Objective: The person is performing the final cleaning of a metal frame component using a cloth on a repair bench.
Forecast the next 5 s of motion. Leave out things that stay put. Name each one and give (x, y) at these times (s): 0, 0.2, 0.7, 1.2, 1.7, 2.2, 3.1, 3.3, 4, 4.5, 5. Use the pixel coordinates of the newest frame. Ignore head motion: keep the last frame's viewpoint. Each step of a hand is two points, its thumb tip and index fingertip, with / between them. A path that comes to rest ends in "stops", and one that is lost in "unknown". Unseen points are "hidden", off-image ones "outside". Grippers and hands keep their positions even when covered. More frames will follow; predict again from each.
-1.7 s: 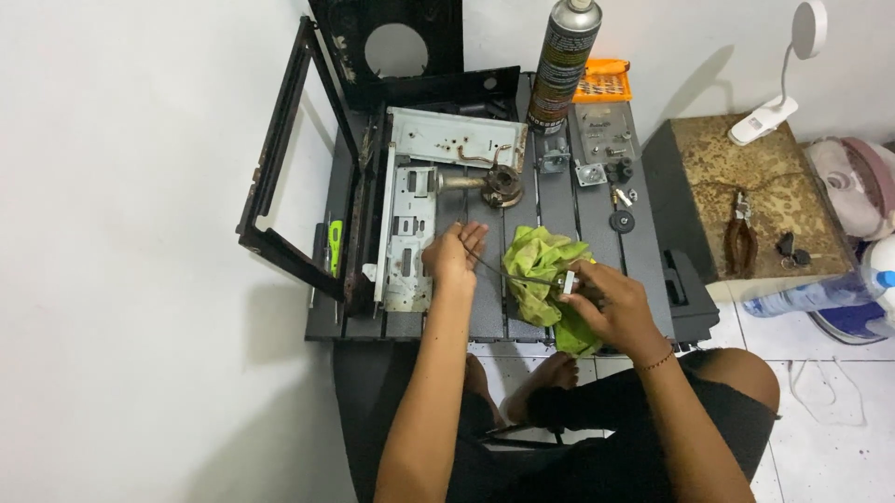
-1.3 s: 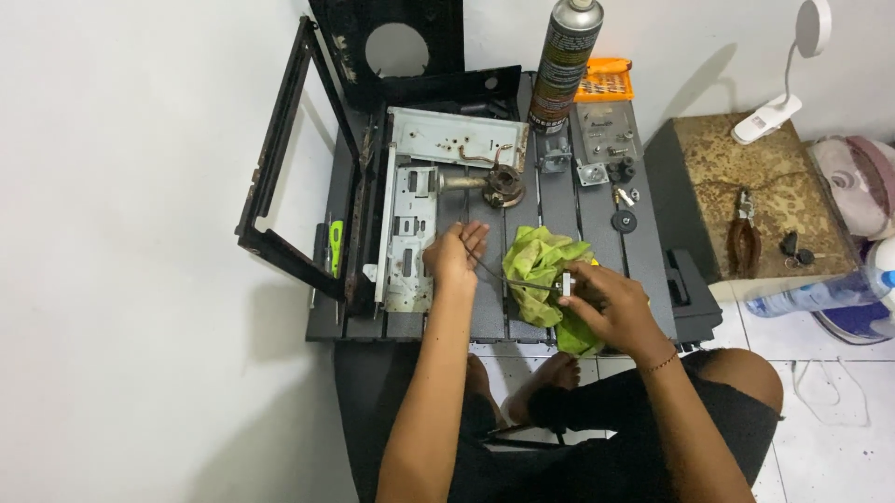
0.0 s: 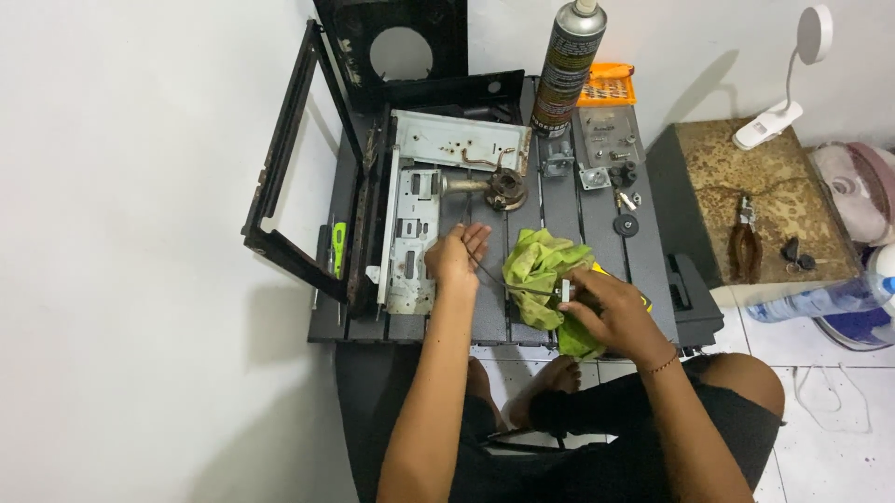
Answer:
thin bent metal tube with valve fitting: (509, 286) (507, 287) (505, 285) (504, 286) (503, 285) (503, 287) (515, 302) (518, 314) (530, 313) (527, 283) (523, 284)
left hand: (461, 225)/(467, 230) (461, 226)/(467, 230) (451, 229)/(459, 233) (456, 229)/(459, 232) (454, 230)/(459, 231) (453, 230)/(458, 235) (457, 240)/(462, 246) (475, 242)/(482, 246) (489, 263)/(495, 262) (461, 248)/(468, 253) (467, 238)/(473, 246)
right hand: (562, 305)/(561, 275) (559, 307)/(559, 275) (562, 307)/(559, 278) (560, 307)/(557, 275) (561, 309)/(558, 280) (558, 309)/(556, 276) (582, 325)/(593, 284) (577, 345)/(571, 323) (605, 312)/(586, 332) (583, 250)/(586, 269) (581, 253)/(579, 274)

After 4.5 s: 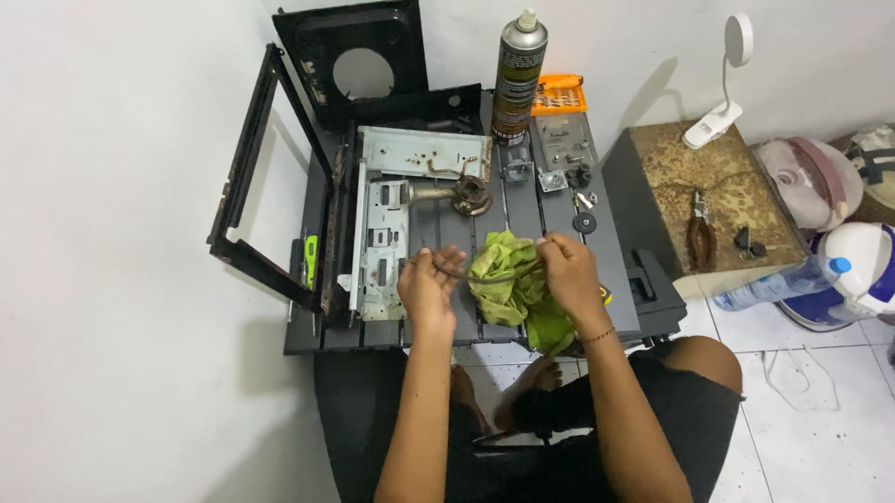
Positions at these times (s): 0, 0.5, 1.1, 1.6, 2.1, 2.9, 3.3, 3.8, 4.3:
left hand: (425, 252)/(431, 256) (431, 243)/(437, 250) (433, 230)/(440, 239) (434, 230)/(443, 239) (433, 232)/(440, 235) (432, 233)/(440, 239) stops
right hand: (539, 246)/(543, 265) (537, 250)/(538, 269) (536, 246)/(540, 244) (543, 248)/(541, 241) (541, 249)/(536, 241) (545, 251)/(536, 248) (544, 252)/(536, 247) (544, 249)/(536, 240) (532, 259)/(547, 218)

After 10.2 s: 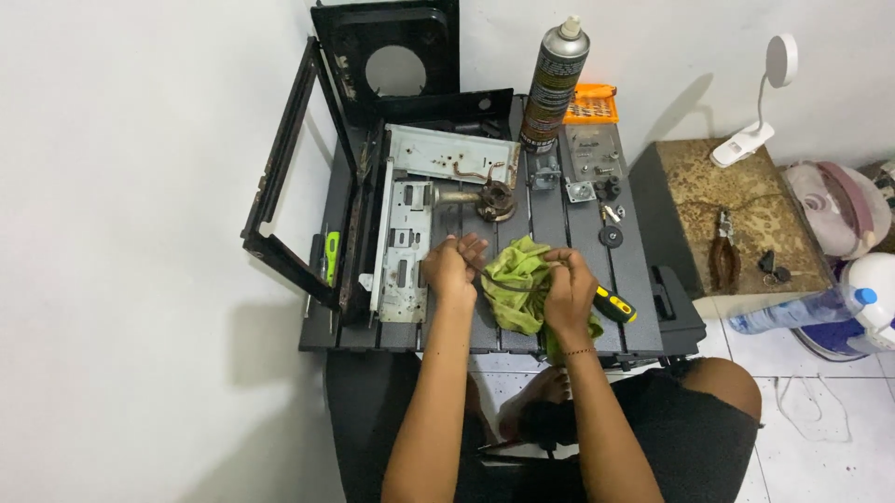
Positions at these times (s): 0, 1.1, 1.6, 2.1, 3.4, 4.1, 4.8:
thin bent metal tube with valve fitting: (503, 286) (502, 287) (502, 285) (502, 286) (503, 292) (499, 296) (529, 334)
left hand: (452, 238)/(463, 243) (452, 238)/(461, 242) (451, 237)/(461, 245) (449, 236)/(461, 242) (460, 239)/(468, 243) (446, 244)/(458, 252) (469, 316)/(469, 310)
right hand: (559, 267)/(546, 257) (551, 267)/(541, 255) (560, 269)/(545, 258) (556, 270)/(543, 259) (557, 270)/(545, 260) (553, 271)/(542, 263) (591, 320)/(581, 308)

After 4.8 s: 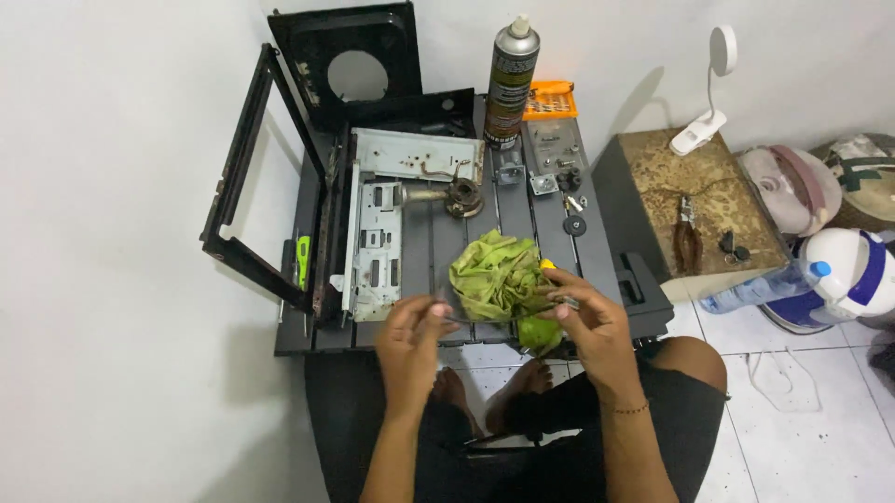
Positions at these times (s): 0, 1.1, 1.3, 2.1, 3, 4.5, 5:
thin bent metal tube with valve fitting: (496, 320) (464, 170) (469, 182) (475, 187) stops
green cloth: (505, 284) (505, 284) (505, 284) (487, 275) (472, 333) (465, 358) (496, 346)
slotted light gray metal frame plate: (375, 247) (375, 247) (375, 247) (375, 247) (371, 254) (392, 312) (476, 309)
left hand: (439, 308)/(439, 302) (434, 130)/(433, 124) (439, 136)/(438, 129) (463, 345)/(463, 344) (358, 315)/(354, 323) (374, 362)/(376, 359) (412, 460)/(418, 352)
right hand: (554, 303)/(544, 292) (513, 187)/(524, 187) (514, 201)/(526, 197) (490, 289)/(485, 268) (478, 289)/(477, 321) (460, 320)/(452, 317) (490, 308)/(502, 332)

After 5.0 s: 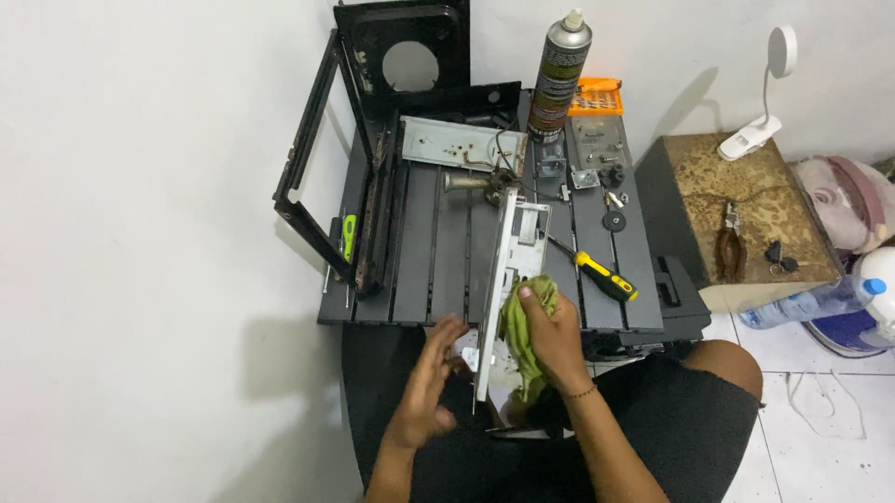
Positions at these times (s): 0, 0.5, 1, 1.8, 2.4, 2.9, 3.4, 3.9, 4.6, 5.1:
green cloth: (526, 330) (522, 334) (516, 317) (520, 290) (558, 272) (591, 273) (596, 286) (592, 274) (554, 279) (543, 308)
slotted light gray metal frame plate: (512, 286) (504, 312) (497, 334) (507, 326) (531, 352) (545, 351) (546, 355) (543, 366) (526, 374) (509, 378)
left hand: (446, 415)/(454, 323) (512, 377)/(496, 309) (503, 385)/(494, 329) (509, 382)/(499, 323) (537, 403)/(524, 337) (562, 415)/(544, 341) (555, 419)/(537, 340) (541, 426)/(541, 352) (521, 392)/(525, 340) (517, 394)/(520, 336)
right hand: (524, 290)/(534, 315) (515, 304)/(534, 332) (496, 309)/(505, 310) (501, 276)/(513, 278) (547, 271)/(552, 277) (578, 270)/(580, 285) (583, 286)/(593, 318) (592, 285)/(585, 280) (557, 292)/(560, 247) (530, 293)/(534, 267)

